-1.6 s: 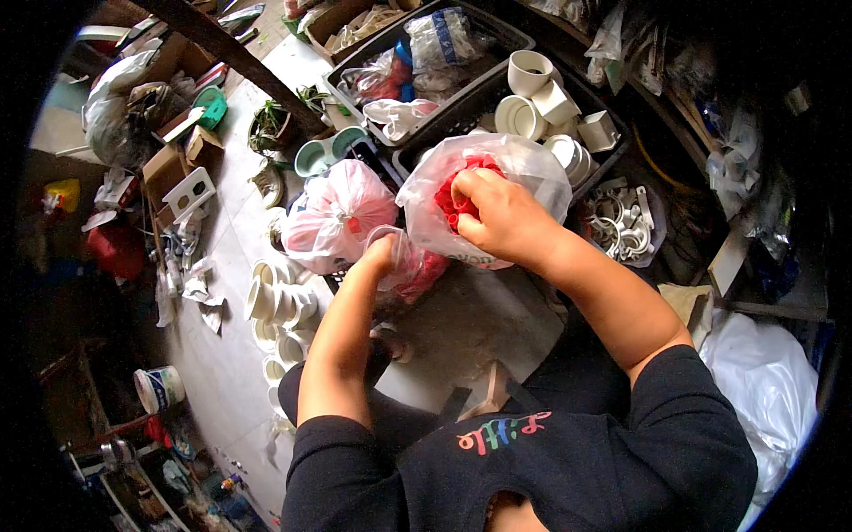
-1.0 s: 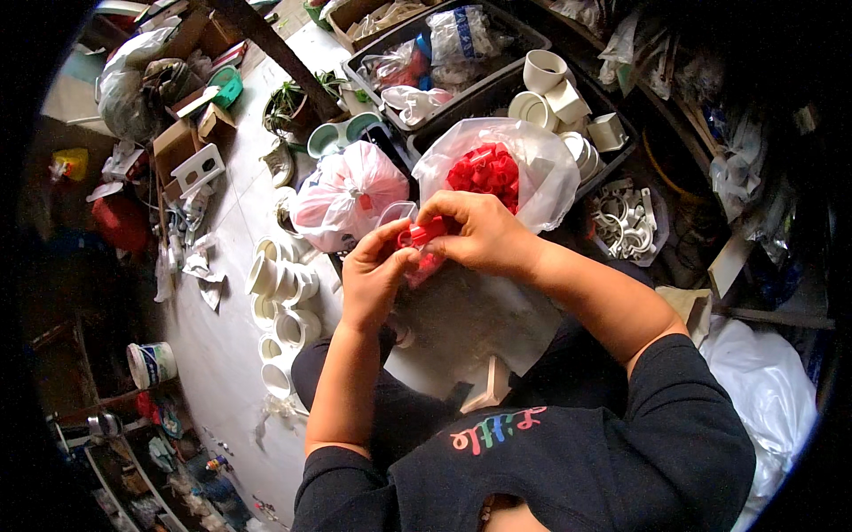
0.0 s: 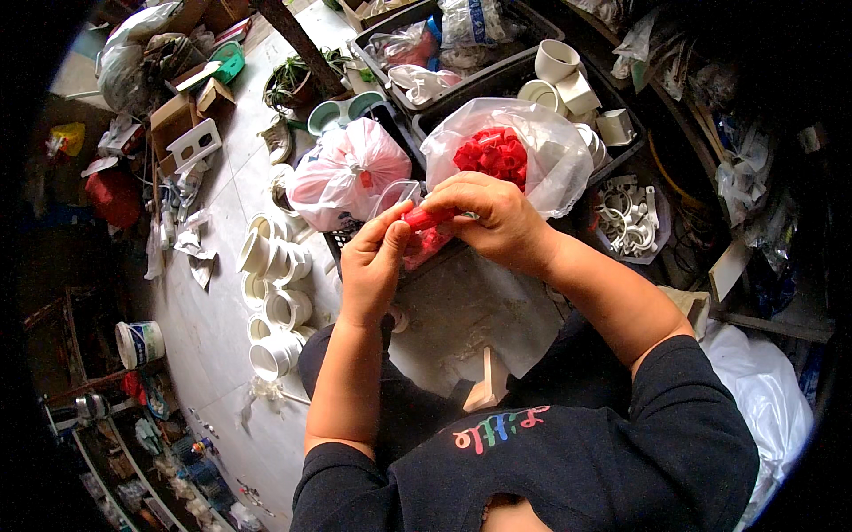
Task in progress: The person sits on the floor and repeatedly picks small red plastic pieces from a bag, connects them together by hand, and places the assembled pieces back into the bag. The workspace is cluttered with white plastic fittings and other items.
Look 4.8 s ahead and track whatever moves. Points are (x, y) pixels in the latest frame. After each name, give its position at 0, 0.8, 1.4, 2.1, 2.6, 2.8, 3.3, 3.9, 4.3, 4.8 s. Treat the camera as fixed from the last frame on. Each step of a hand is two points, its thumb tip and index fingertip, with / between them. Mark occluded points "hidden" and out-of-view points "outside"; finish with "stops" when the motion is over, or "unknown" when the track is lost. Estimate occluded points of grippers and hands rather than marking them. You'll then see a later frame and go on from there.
right hand: (445, 220)/(435, 209) (425, 219)/(427, 210) (425, 216)/(429, 184) (426, 211)/(426, 188) (422, 219)/(423, 182) (426, 228)/(425, 197) (428, 226)/(428, 195) (430, 221)/(430, 192) (431, 228)/(431, 202) (434, 237)/(433, 222)

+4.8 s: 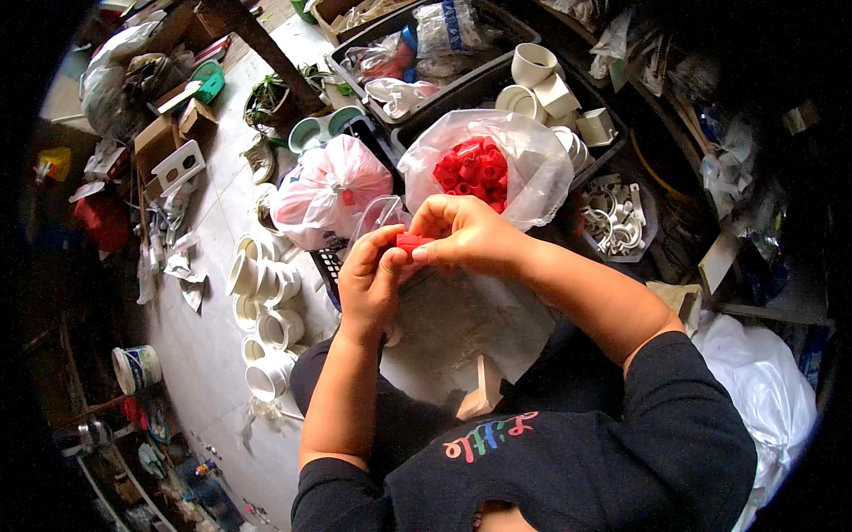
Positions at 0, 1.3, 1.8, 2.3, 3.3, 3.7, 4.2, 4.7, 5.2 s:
red plastic tube fitting: hidden hidden (473, 165) (429, 198) (392, 231) (388, 235) (388, 226) (391, 224) (384, 226)
small red threaded cap: hidden hidden hidden (365, 213) (374, 231) (375, 236) (370, 230) stops
left hand: (399, 249)/(397, 231) (411, 248)/(410, 247) (410, 251)/(407, 247) (370, 221)/(359, 198) (375, 239)/(376, 213) (377, 248)/(375, 225) (374, 241)/(370, 216) stops
right hand: (416, 257)/(414, 241) (499, 157)/(498, 149) (476, 172)/(482, 151) (426, 215)/(428, 186) (404, 244)/(392, 218) (402, 243)/(388, 219) (398, 234)/(396, 215) (382, 234)/(383, 209) (385, 226)/(388, 212)

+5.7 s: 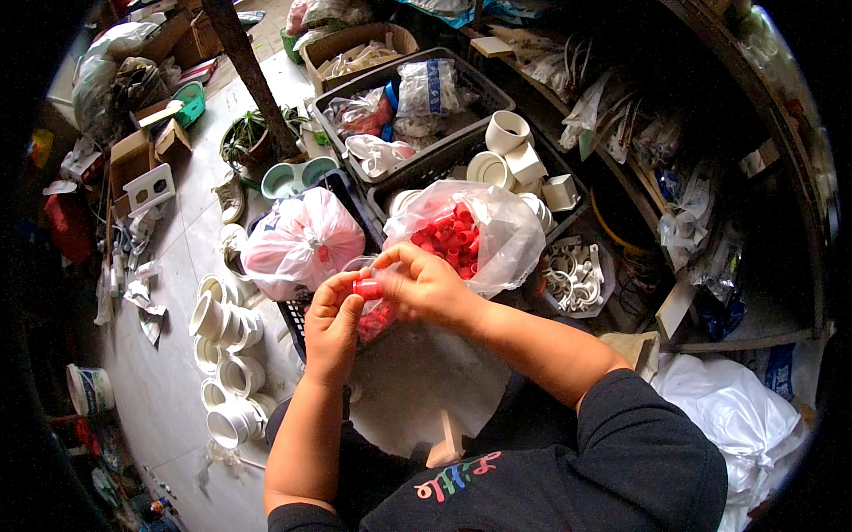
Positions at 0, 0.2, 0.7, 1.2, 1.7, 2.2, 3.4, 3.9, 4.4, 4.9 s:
red plastic tube fitting: (370, 287) (381, 286) (372, 287) (379, 286) (374, 287) (380, 285) (446, 239) hidden hidden hidden
left hand: (360, 297)/(359, 275) (363, 296)/(361, 274) (363, 296)/(362, 274) (362, 298)/(361, 274) (361, 297)/(361, 275) (361, 294)/(361, 275) (327, 281)/(327, 280) (369, 298)/(369, 297) (374, 300)/(372, 297) (350, 284)/(340, 276)
right hand: (378, 294)/(376, 269) (377, 280)/(372, 257) (381, 277)/(379, 255) (382, 286)/(379, 269) (378, 282)/(379, 277) (380, 281)/(379, 261) (437, 247)/(447, 240) (478, 218)/(465, 210) (491, 231)/(483, 219) (487, 240)/(477, 233)

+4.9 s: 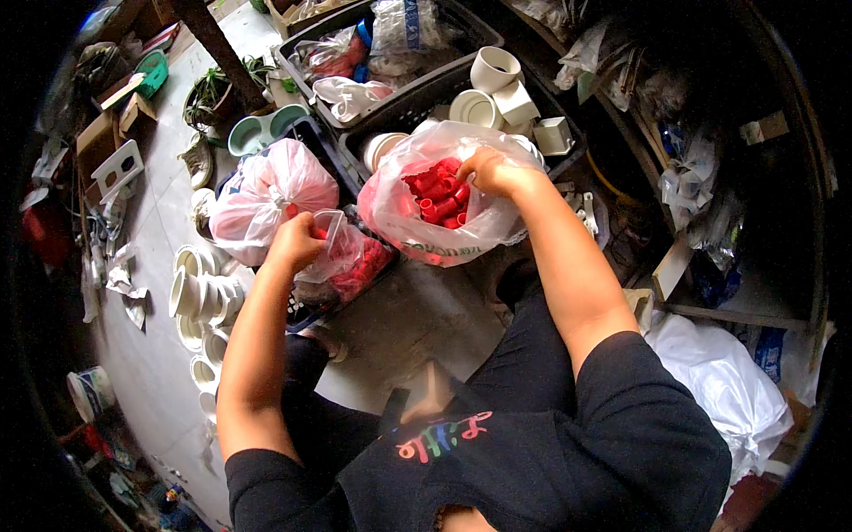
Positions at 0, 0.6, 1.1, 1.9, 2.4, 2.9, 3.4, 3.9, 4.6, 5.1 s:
red plastic tube fitting: hidden (456, 182) (406, 237) (371, 252) (367, 243) (351, 239) (354, 224) (353, 218) (353, 222) (361, 223)
small red threaded cap: (318, 233) (315, 265) (340, 266) (342, 254) (319, 234) (323, 228) (331, 223) (335, 222) (333, 223) (340, 225)
left hand: (323, 244)/(311, 236) (320, 276)/(305, 270) (342, 281)/(323, 265) (347, 268)/(332, 233) (311, 245)/(317, 214) (303, 228)/(322, 207) (320, 227)/(333, 204) (339, 239)/(332, 203) (334, 233)/(339, 209) (343, 241)/(339, 208)
right hand: (472, 187)/(460, 180) (463, 194)/(470, 180) (424, 232)/(405, 228) (379, 255)/(363, 238) (379, 245)/(363, 229) (364, 247)/(357, 232) (373, 239)/(365, 216) (375, 225)/(367, 206) (375, 225)/(368, 210) (371, 213)/(370, 218)

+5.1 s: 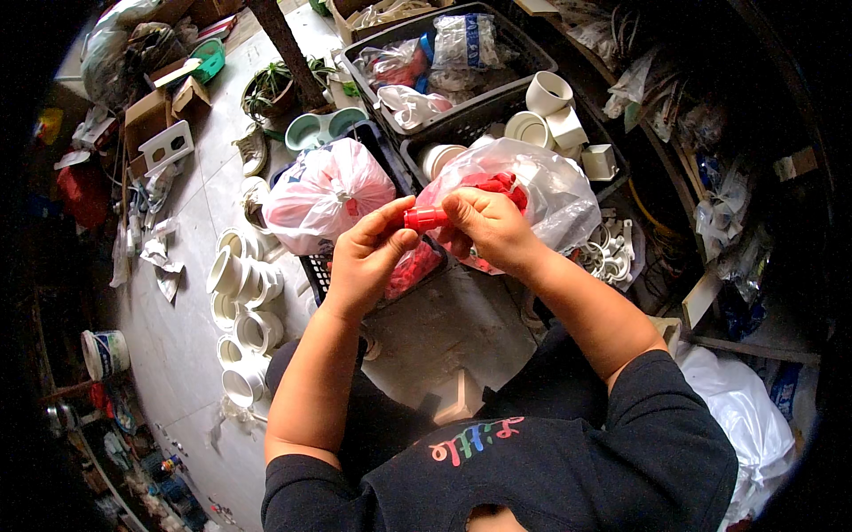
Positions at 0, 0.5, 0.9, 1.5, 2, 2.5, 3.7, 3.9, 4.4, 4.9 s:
right hand: (442, 210)/(438, 215) (433, 224)/(436, 193) (433, 214)/(426, 194) (436, 209)/(431, 197) (439, 205)/(432, 195) (436, 210)/(431, 196) (431, 217)/(432, 202) (431, 222)/(432, 207) (438, 207)/(434, 217) (431, 223)/(436, 215)

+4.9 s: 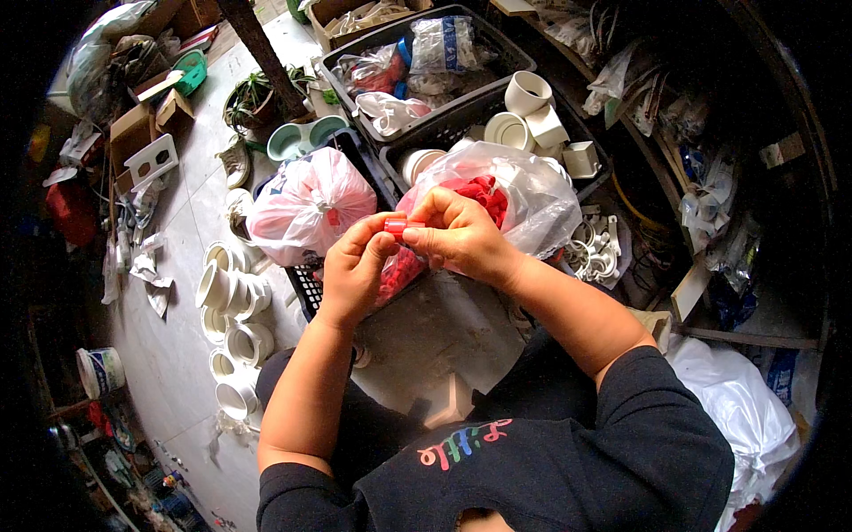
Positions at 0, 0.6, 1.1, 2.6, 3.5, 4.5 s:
red plastic tube fitting: (405, 229) (494, 185) hidden hidden hidden hidden
red plastic tube fitting: hidden hidden hidden (489, 209) (487, 226) (467, 213)
left hand: (391, 235)/(399, 220) (448, 270)/(449, 256) (453, 253)/(463, 241) (362, 253)/(365, 252) (396, 262)/(393, 253) (356, 228)/(358, 217)
right hand: (407, 232)/(413, 223) (482, 195)/(490, 190) (507, 271)/(485, 223) (484, 215)/(487, 209) (501, 220)/(485, 218) (485, 214)/(473, 209)

